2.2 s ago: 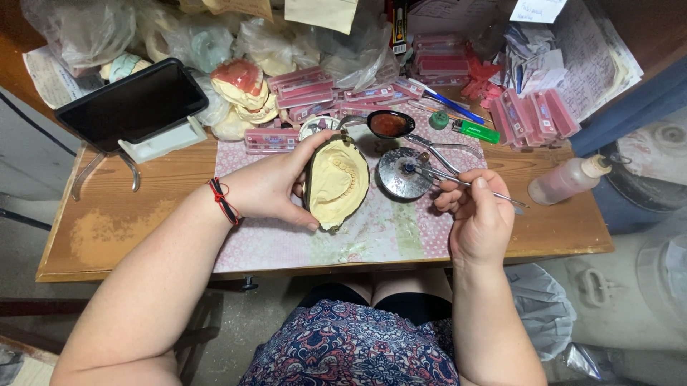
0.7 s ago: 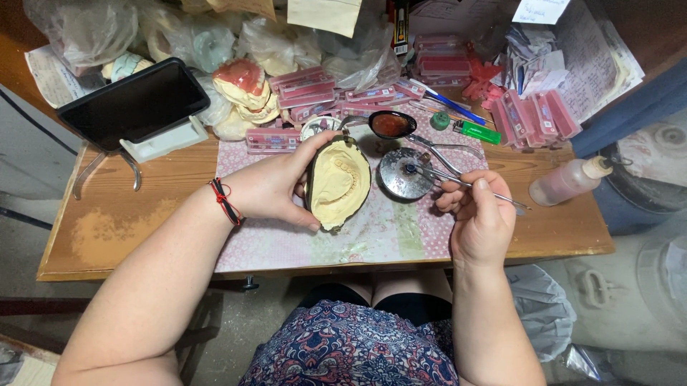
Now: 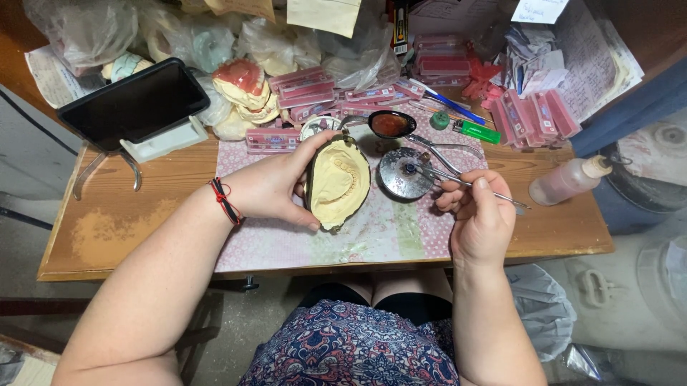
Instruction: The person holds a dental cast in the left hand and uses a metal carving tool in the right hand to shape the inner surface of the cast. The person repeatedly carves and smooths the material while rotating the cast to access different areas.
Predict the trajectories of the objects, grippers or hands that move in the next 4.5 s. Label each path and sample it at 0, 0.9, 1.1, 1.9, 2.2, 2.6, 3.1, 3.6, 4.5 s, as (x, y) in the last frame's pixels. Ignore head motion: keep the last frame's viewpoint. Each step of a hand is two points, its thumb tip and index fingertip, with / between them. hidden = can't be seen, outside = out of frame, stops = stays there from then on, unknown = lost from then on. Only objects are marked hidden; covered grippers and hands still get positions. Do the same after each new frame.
thin metal carving tool: (472, 188) (403, 232) (399, 232) (393, 228) (383, 213) (384, 202) (384, 215) (385, 197) (392, 217)
right hand: (483, 180)/(469, 179) (411, 230)/(396, 230) (403, 230)/(392, 228) (390, 219)/(381, 226) (374, 201)/(370, 212) (374, 188)/(368, 205) (369, 207)/(353, 215) (379, 186)/(361, 194) (385, 204)/(361, 202)

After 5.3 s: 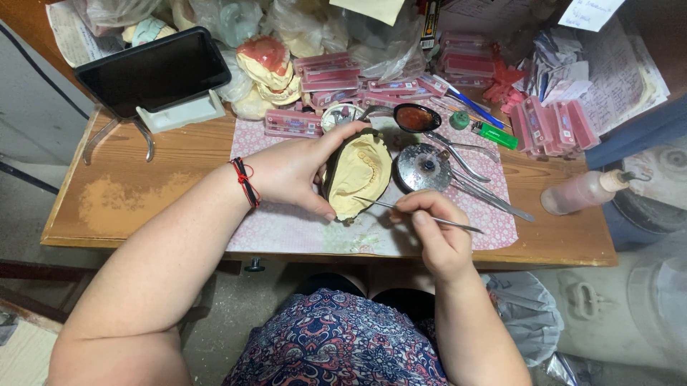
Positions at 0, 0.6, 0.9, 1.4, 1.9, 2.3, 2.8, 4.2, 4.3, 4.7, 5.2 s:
thin metal carving tool: (419, 214) (437, 216) (488, 187) (491, 188) stops
right hand: (416, 212)/(398, 209) (448, 206)/(427, 211) (501, 180)/(483, 179) (510, 186)/(485, 180) (511, 187)/(489, 181) stops

